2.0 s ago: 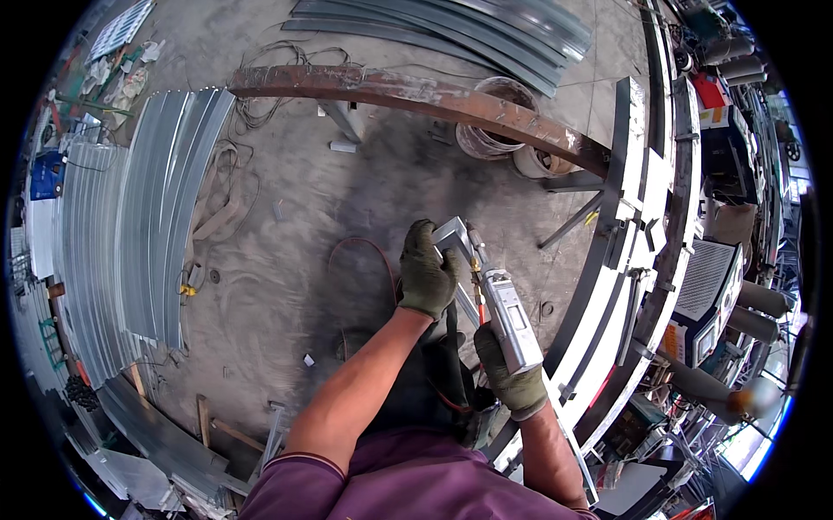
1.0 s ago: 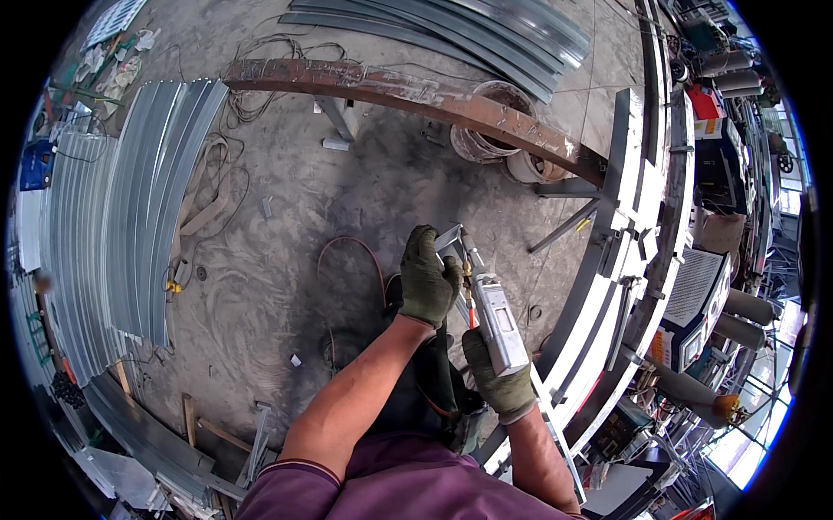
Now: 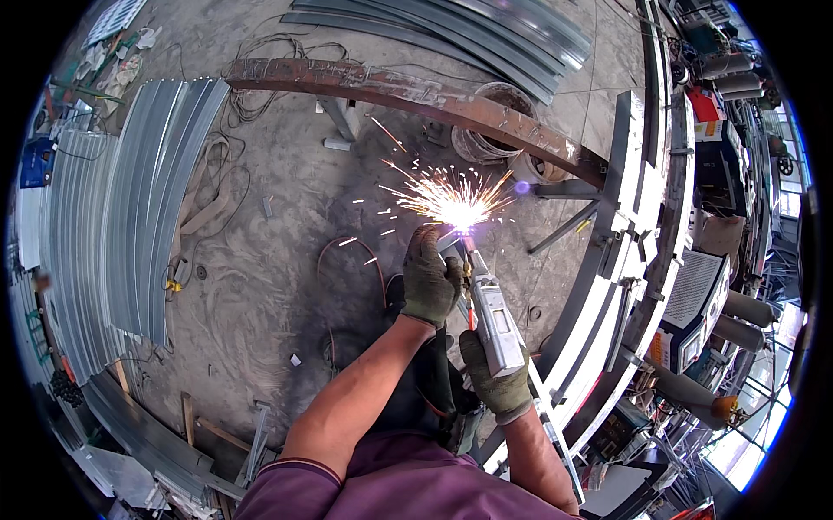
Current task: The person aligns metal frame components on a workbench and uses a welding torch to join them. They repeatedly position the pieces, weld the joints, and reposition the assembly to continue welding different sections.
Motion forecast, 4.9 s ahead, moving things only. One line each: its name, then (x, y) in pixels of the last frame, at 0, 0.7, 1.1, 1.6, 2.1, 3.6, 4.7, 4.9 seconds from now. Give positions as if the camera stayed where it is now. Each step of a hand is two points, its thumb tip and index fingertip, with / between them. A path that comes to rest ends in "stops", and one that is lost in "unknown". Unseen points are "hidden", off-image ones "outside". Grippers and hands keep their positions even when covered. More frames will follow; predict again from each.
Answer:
silver welding gun with hose: (493, 322) (490, 324) (489, 327) (487, 330) (486, 333) (629, 350) (636, 300) (652, 283)
left hand: (451, 261)/(440, 228) (450, 261)/(435, 230) (450, 260)/(436, 230) (451, 259)/(440, 228) (454, 257)/(438, 227) (460, 273)/(420, 249) (557, 407)/(552, 384) (573, 428)/(565, 409)
right hand: (466, 339)/(473, 331) (464, 340)/(472, 337) (461, 345)/(466, 336) (460, 348)/(465, 339) (459, 353)/(463, 340) (603, 366)/(600, 351) (610, 333)/(599, 311) (628, 310)/(614, 297)

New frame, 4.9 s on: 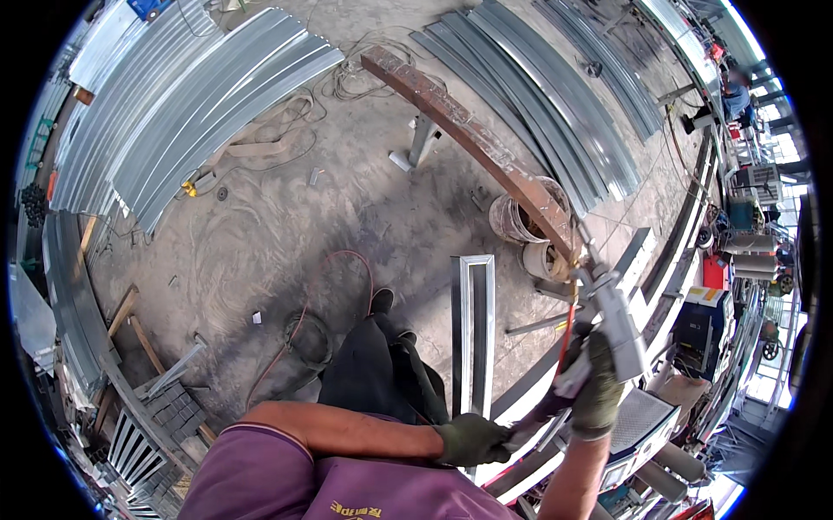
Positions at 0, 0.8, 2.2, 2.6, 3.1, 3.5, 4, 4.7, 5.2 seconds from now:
silver welding gun with hose: (616, 322) (545, 304) (537, 305) (537, 306) (536, 306) (539, 307) (540, 309) (547, 315) (585, 269)
left hand: (508, 458)/(504, 443) (506, 366)/(505, 336) (503, 368)/(505, 342) (501, 367)/(506, 344) (502, 365)/(504, 343) (500, 366)/(504, 343) (501, 365)/(504, 342) (502, 366)/(505, 342) (550, 383)/(548, 342)
right hand: (595, 334)/(585, 329) (540, 336)/(541, 322) (529, 332)/(530, 316) (528, 331)/(529, 315) (529, 332)/(531, 318) (531, 334)/(534, 319) (532, 334)/(537, 324) (541, 340)/(545, 331) (562, 294)/(562, 294)

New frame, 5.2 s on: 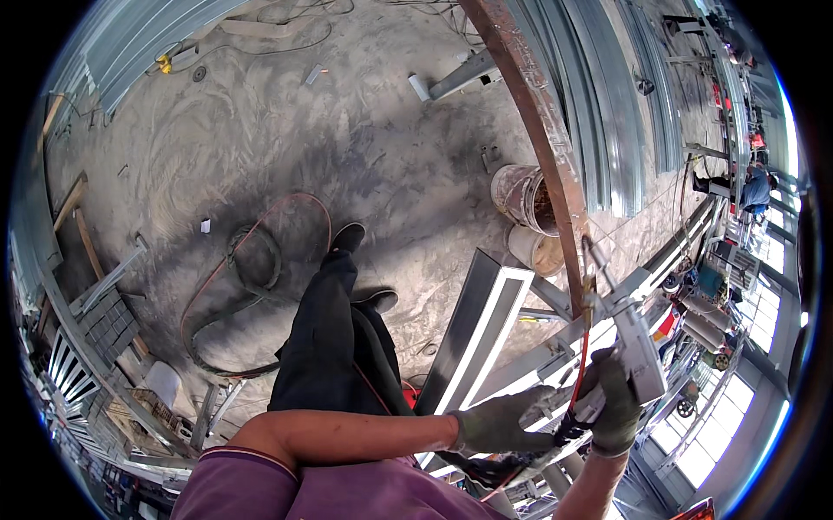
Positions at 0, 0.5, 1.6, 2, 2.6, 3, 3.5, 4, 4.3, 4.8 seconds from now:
silver welding gun with hose: (633, 348) (612, 290) (571, 296) (505, 358) (531, 381) (545, 391) (552, 393) (551, 398) (546, 402) (507, 393)
hammer with metal handle: hidden hidden (512, 408) (511, 394) (603, 407) (568, 240) (533, 234) (525, 228) (527, 238) (609, 417)
left hand: (553, 438)/(554, 384) (553, 397)/(533, 370) (486, 353)/(486, 330) (434, 369)/(447, 343) (443, 366)/(449, 349) (461, 368)/(466, 354) (469, 374)/(470, 362) (466, 374)/(468, 363) (460, 372)/(464, 363) (448, 375)/(446, 355)
right hand: (604, 363)/(598, 357) (586, 358)/(586, 330) (465, 421)/(468, 425) (487, 396)/(501, 401) (582, 423)/(573, 427) (606, 287)/(603, 264) (574, 254)/(570, 239) (552, 258)/(547, 238) (563, 276)/(557, 256) (570, 439)/(558, 444)

